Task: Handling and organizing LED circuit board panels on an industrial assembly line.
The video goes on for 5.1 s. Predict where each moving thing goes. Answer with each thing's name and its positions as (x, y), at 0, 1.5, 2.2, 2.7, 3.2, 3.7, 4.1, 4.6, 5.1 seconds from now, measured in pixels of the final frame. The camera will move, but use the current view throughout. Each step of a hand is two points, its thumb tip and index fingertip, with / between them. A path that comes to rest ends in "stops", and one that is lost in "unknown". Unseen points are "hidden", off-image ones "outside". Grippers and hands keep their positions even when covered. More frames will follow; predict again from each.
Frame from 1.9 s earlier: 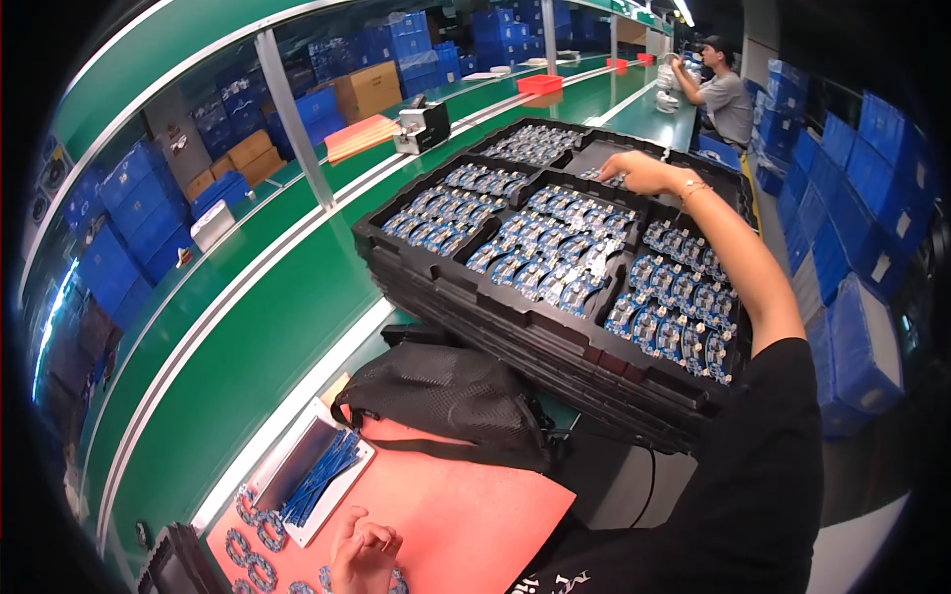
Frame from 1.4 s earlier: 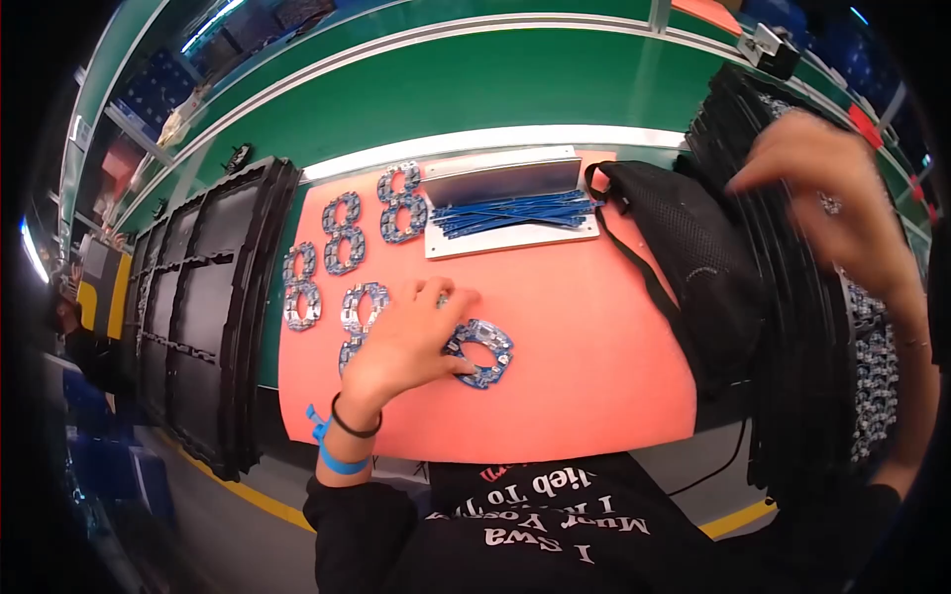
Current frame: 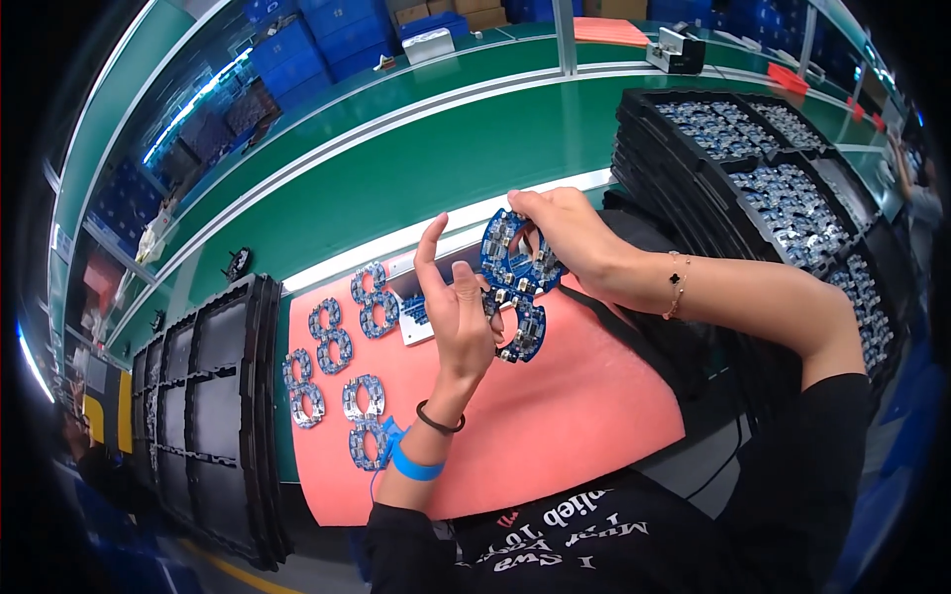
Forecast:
blue figure-eight circuit board panel: (517, 288) (525, 301) (519, 316) (550, 323) (623, 314) (664, 273) (708, 235) (717, 216) (716, 222)
left hand: (460, 260)/(442, 221) (503, 263)/(524, 274) (493, 268)/(514, 272) (524, 265)/(546, 269) (597, 248)/(621, 271) (641, 212)/(670, 222) (663, 190)/(677, 181) (664, 192)/(672, 178) (666, 197)/(675, 183)
right hand: (512, 194)/(507, 240) (538, 216)/(528, 211) (815, 151)/(821, 161) (813, 150)/(814, 150) (684, 282)/(662, 253) (832, 146)/(831, 144) (863, 220)/(860, 210) (865, 215)/(859, 209) (867, 213)/(853, 203)

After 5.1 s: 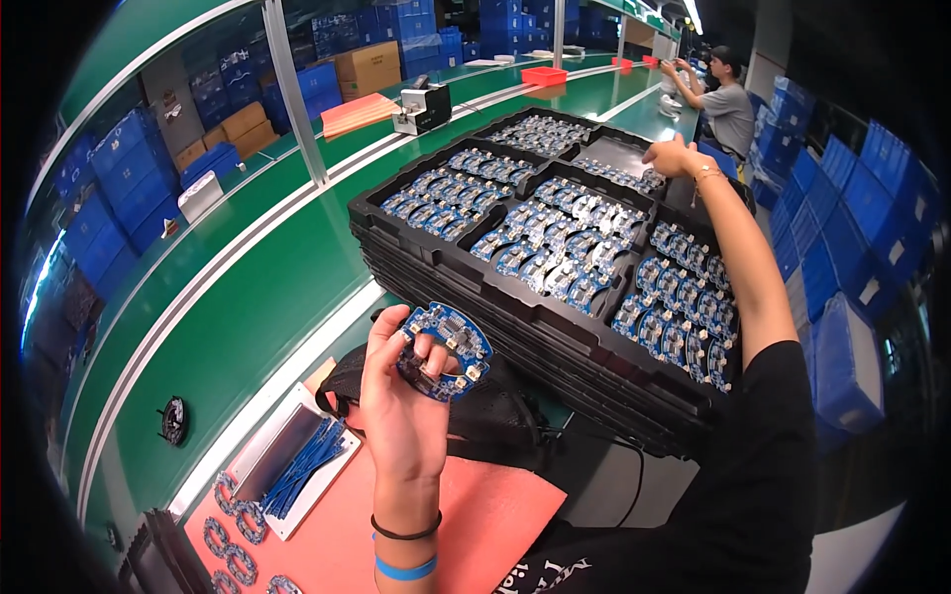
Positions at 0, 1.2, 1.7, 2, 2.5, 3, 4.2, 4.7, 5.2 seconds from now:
blue figure-eight circuit board panel: (443, 352) (388, 366) (423, 353) (406, 350) (393, 341) (403, 338) (640, 171) stops
left hand: (394, 337)/(403, 308) (337, 321)/(345, 313) (406, 324)/(372, 287) (394, 332)/(361, 295) (371, 324)/(364, 294) (381, 321)/(371, 296) (337, 331)/(350, 311) stops
right hand: (659, 166)/(641, 165) (386, 299)/(390, 328) (422, 341)/(346, 303) (407, 347)/(370, 313) (440, 359)/(442, 355) (448, 362)/(447, 357) (633, 155)/(631, 152) (650, 168)/(623, 162) (657, 164)/(636, 159)

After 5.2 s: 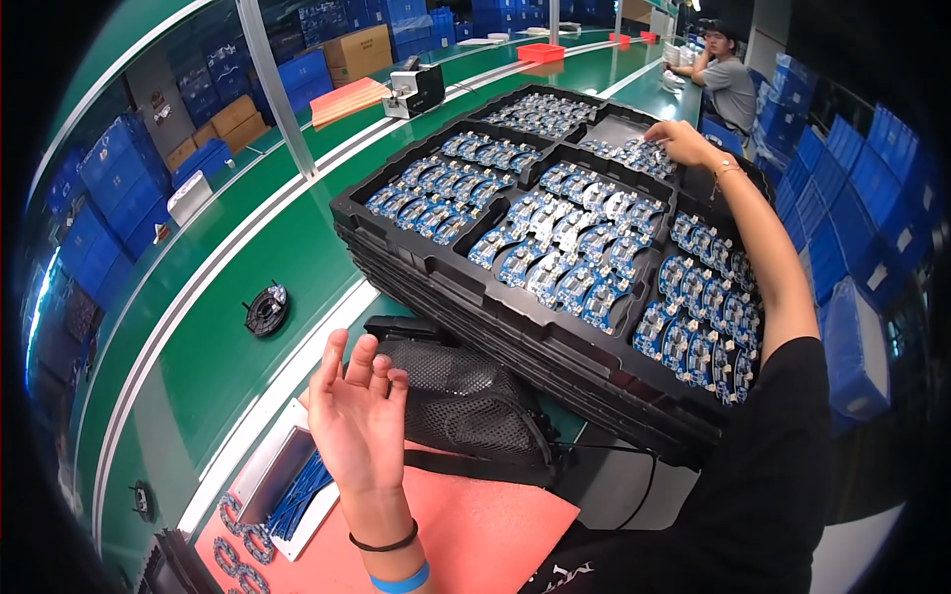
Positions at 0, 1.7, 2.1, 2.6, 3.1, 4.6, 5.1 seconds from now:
blue figure-eight circuit board panel: outside outside outside outside outside outside (258, 567)
left hand: (329, 357)/(343, 333) (330, 356)/(348, 332) (319, 370)/(331, 340) (582, 581)/(547, 574) outside/(246, 590) (216, 546)/(248, 536) (246, 516)/(252, 496)
right hand: (670, 145)/(647, 139) (671, 147)/(640, 142) (655, 123)/(621, 119) (320, 546)/(287, 558) outside/(266, 581) (163, 465)/(175, 507) (206, 454)/(201, 450)

